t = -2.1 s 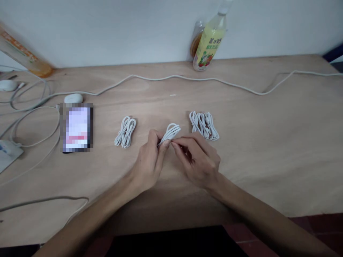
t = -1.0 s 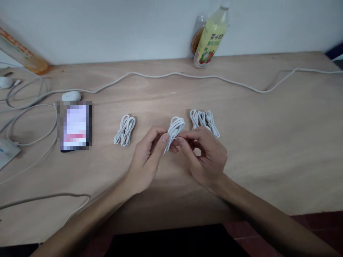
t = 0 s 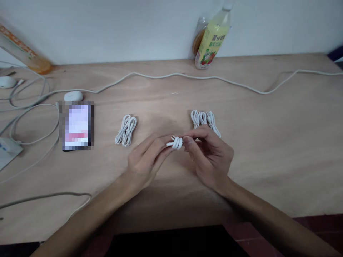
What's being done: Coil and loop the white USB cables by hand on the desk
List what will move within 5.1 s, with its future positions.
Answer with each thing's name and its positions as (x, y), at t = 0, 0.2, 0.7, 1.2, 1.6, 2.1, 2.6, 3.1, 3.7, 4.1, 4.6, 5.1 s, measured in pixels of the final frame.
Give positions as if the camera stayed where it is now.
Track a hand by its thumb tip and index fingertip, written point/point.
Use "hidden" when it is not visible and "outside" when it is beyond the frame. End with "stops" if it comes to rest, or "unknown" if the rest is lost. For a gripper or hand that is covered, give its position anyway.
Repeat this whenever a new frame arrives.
coiled white USB cable: (176, 143) (177, 148) (173, 136) (172, 135) (172, 136) (172, 136) (174, 138) (174, 135) (176, 138) (175, 137) (174, 135) (170, 132)
left hand: (173, 148)/(181, 142) (169, 151)/(184, 140) (171, 142)/(175, 136) (173, 142)/(175, 138) (172, 140)/(174, 138) (172, 142)/(174, 141) (174, 145)/(175, 145) (173, 142)/(177, 135) (175, 144)/(178, 140) (175, 144)/(177, 141) (176, 141)/(180, 134) (177, 141)/(177, 132)
right hand: (183, 138)/(179, 141) (187, 140)/(182, 141) (183, 139)/(180, 135) (182, 137)/(178, 137) (182, 135)/(177, 138) (183, 137)/(179, 140) (182, 143)/(179, 147) (180, 137)/(181, 136) (177, 142)/(177, 137) (181, 141)/(175, 141) (181, 138)/(177, 133) (174, 142)/(163, 133)

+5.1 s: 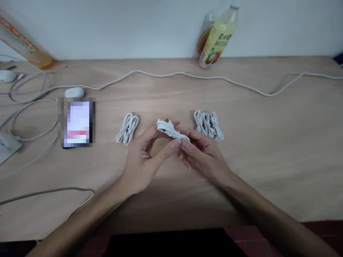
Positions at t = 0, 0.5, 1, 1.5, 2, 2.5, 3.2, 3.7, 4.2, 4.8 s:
left hand: (180, 141)/(181, 132) (183, 147)/(182, 139) (183, 146)/(186, 142) (182, 148)/(187, 141) (183, 149)/(186, 141) (183, 148)/(181, 133) (181, 145)/(179, 134) (176, 137)/(180, 133) (175, 134)/(178, 134) (180, 133)/(178, 143)
right hand: (178, 142)/(166, 132) (176, 148)/(169, 138) (176, 147)/(173, 140) (176, 147)/(173, 141) (176, 147)/(173, 140) (176, 146)/(175, 140) (180, 143)/(175, 140) (183, 138)/(172, 149) (182, 138)/(173, 152) (175, 139)/(171, 155)

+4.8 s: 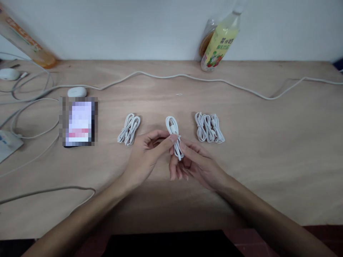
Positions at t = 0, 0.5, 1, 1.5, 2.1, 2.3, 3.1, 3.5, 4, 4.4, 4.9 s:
coiled white USB cable: (175, 138) (174, 138) (175, 138) (175, 142) (174, 138) (174, 139) (170, 135) (173, 139) (173, 139) (173, 136) (169, 141)
left hand: (181, 135)/(179, 144) (184, 134)/(180, 144) (179, 134)/(181, 145) (174, 129)/(175, 128) (167, 128)/(171, 128) (168, 128)/(173, 128) (168, 126)/(168, 117) (171, 130)/(171, 114) (170, 128)/(171, 115) stops
right hand: (176, 141)/(171, 156) (176, 140)/(173, 156) (174, 143)/(172, 154) (175, 143)/(174, 160) (184, 135)/(175, 157) (184, 137)/(176, 159) (184, 136)/(169, 158) (182, 137)/(170, 156) (180, 142)/(173, 156) (172, 148)/(169, 149) (167, 152)/(177, 151)

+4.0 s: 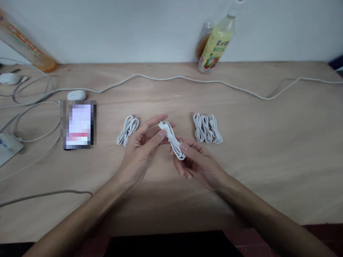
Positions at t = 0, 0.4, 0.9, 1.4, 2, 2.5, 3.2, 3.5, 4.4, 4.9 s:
coiled white USB cable: (172, 139) (171, 137) (168, 141) (170, 142) (172, 143) (177, 140) (170, 143) (170, 147) (210, 123) (205, 126)
left hand: (168, 129)/(169, 116) (169, 129)/(168, 117) (169, 128)/(169, 118) (169, 130)/(175, 121) (172, 132)/(181, 126) (167, 127)/(172, 122) (163, 127)/(168, 128) (169, 130)/(173, 126) (165, 130)/(168, 124) (162, 131)/(166, 124)
right hand: (178, 142)/(172, 156) (170, 149)/(168, 150) (166, 153)/(176, 151) (171, 146)/(171, 149) (169, 147)/(171, 150) (172, 143)/(177, 143) (171, 145)/(170, 147) (164, 156)/(172, 155) (206, 124)/(207, 130) (203, 125)/(208, 129)

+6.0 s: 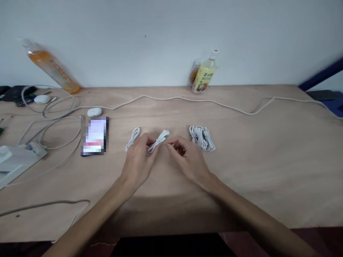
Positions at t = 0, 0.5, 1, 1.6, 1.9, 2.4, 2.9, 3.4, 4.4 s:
coiled white USB cable: (159, 141) (169, 142) (178, 144) (169, 144) (169, 144) (169, 143) (168, 140) (165, 141) (166, 143)
left hand: (159, 143)/(155, 147) (171, 146)/(165, 145) (179, 151)/(178, 141) (172, 143)/(171, 140) (172, 144)/(169, 142) (171, 144)/(167, 143) stops
right hand: (168, 145)/(166, 150) (173, 139)/(175, 148) (179, 137)/(183, 147) (174, 146)/(175, 146) (172, 147)/(173, 148) (173, 146)/(174, 150) (169, 143)/(171, 152) (171, 149)/(172, 150) (169, 147)/(169, 154)

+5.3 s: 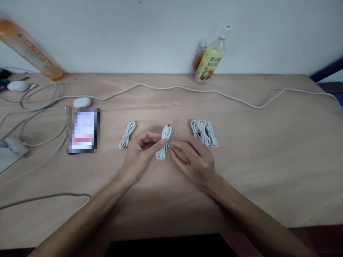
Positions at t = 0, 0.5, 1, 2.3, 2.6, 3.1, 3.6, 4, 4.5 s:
coiled white USB cable: (164, 143) (165, 141) (165, 142) (166, 144) (167, 143) (166, 142) (168, 140) (167, 141) (167, 150)
left hand: (169, 141)/(164, 140) (170, 143)/(163, 141) (172, 145)/(165, 140) (171, 143)/(166, 140) (174, 146)/(166, 141) (172, 142)/(164, 141) (173, 147)/(167, 137) (169, 145)/(167, 134) (167, 150)/(173, 130)
right hand: (173, 146)/(167, 150) (173, 146)/(168, 149) (171, 144)/(171, 148) (173, 146)/(170, 152) (173, 147)/(174, 155) (171, 147)/(170, 152) (176, 144)/(172, 148) (174, 145)/(170, 150) (177, 141)/(173, 145)

